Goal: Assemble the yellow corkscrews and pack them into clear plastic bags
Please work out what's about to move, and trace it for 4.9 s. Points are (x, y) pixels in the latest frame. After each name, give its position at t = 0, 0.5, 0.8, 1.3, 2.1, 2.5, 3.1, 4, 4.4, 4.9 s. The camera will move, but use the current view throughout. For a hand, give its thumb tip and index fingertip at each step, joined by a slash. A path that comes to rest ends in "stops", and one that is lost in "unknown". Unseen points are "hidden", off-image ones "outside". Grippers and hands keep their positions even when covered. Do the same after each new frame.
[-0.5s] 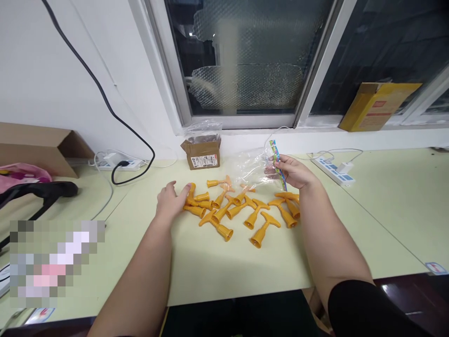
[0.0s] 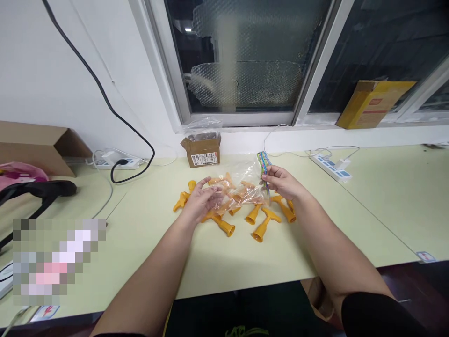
clear plastic bag with colorful header: (240, 183) (239, 188) (241, 195) (240, 195) (240, 204) (240, 205) (248, 192) (240, 183) (242, 184) (246, 172)
left hand: (219, 187)/(210, 179) (215, 186)/(206, 177) (221, 192)/(212, 176) (213, 182)/(211, 187) (216, 184)/(215, 187) (216, 185)/(214, 184) (223, 194)/(217, 184) (220, 194)/(217, 181) (221, 201)/(219, 178) (211, 184)/(209, 180)
right hand: (262, 178)/(264, 176) (270, 184)/(271, 182) (269, 181)/(266, 184) (270, 177)/(267, 186) (267, 180)/(264, 188) (269, 180)/(266, 186) (277, 169)/(277, 176) (267, 183)/(265, 182) (270, 180)/(269, 180) (277, 176)/(278, 175)

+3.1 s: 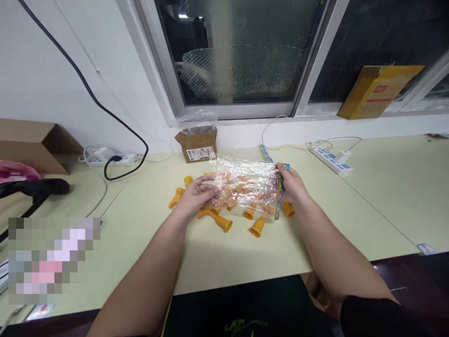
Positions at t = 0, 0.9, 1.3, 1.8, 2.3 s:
clear plastic bag with colorful header: (246, 187) (237, 177) (238, 179) (242, 167) (247, 189)
left hand: (218, 190)/(213, 180) (216, 190)/(213, 176) (217, 197)/(215, 173) (206, 180)/(205, 176) (215, 183)/(204, 173)
right hand: (275, 162)/(276, 170) (264, 177)/(263, 177) (268, 175)/(267, 174) (276, 170)/(276, 169) (272, 176)/(271, 174)

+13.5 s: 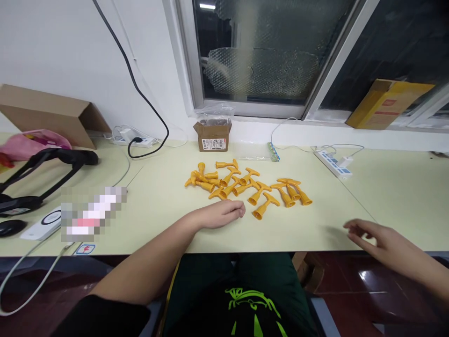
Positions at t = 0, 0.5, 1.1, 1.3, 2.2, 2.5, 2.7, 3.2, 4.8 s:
yellow T-handle corkscrew: (298, 189) (294, 179) (292, 175) (287, 175) (250, 178) (251, 179) (256, 177) (247, 191) (173, 159)
yellow corkscrew sleeve: (305, 198) (300, 186) (296, 182) (290, 182) (238, 181) (241, 183) (238, 193) (238, 192) (293, 165)
left hand: (243, 218)/(238, 222) (238, 195)/(239, 198) (236, 180)/(233, 185) (236, 181)/(234, 186) (240, 189)/(239, 185) (237, 182)/(236, 179) (239, 190)/(243, 180) (238, 194)/(243, 177) (179, 158)/(179, 160)

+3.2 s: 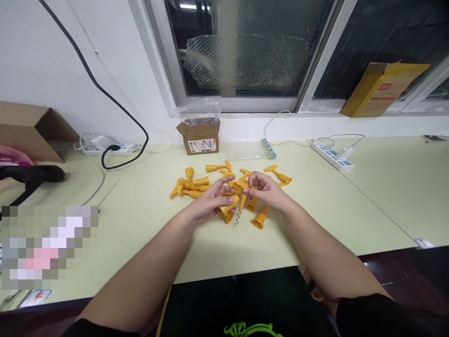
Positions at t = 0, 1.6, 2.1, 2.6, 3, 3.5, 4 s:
yellow T-handle corkscrew: (242, 199) (153, 165) (154, 180) (157, 177) (156, 184) stops
yellow corkscrew sleeve: (229, 205) (298, 162) (316, 172) (325, 176) stops
yellow T-handle corkscrew: (277, 173) (277, 173) (277, 173) (277, 173) (279, 164) (230, 176) (250, 186)
yellow corkscrew sleeve: (285, 179) (285, 179) (285, 179) (285, 179) (289, 171) (242, 190) (240, 199)
left hand: (232, 201)/(237, 180) (160, 163)/(161, 166) (161, 182)/(153, 185) (156, 178)/(152, 180) (194, 167)/(190, 170) (239, 182)/(241, 182) (250, 201)/(246, 194)
right hand: (245, 190)/(251, 186) (294, 163)/(296, 156) (310, 173)/(314, 169) (296, 171)/(299, 168) (282, 169)/(284, 173) (241, 191)/(243, 190) (252, 188)/(251, 186)

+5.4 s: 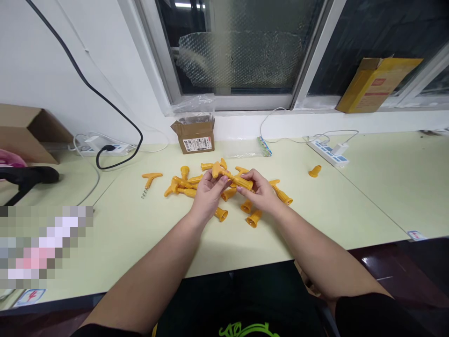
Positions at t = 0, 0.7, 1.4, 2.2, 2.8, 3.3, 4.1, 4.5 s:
yellow T-handle corkscrew: (224, 174) (207, 171) (160, 179) (160, 181) stops
yellow corkscrew sleeve: (243, 183) (245, 184) (299, 160) (303, 169) (305, 177) stops
yellow T-handle corkscrew: (177, 189) (177, 189) (177, 189) (181, 189) (205, 179) (218, 175) (218, 170) (222, 172)
yellow T-handle corkscrew: (280, 192) (280, 192) (280, 192) (280, 192) (279, 189) (277, 179) stops
left hand: (228, 177)/(220, 174) (209, 166)/(201, 170) (163, 183)/(158, 179) (183, 172)/(184, 174) (212, 183)/(210, 175) (219, 179)/(219, 174) (210, 167)/(209, 166) (216, 169)/(211, 169)
right hand: (238, 189)/(241, 183) (242, 184)/(239, 181) (295, 163)/(299, 158) (280, 176)/(282, 172) (274, 185)/(272, 180) (273, 177)/(274, 174) (246, 164)/(241, 168) (242, 181)/(239, 175)

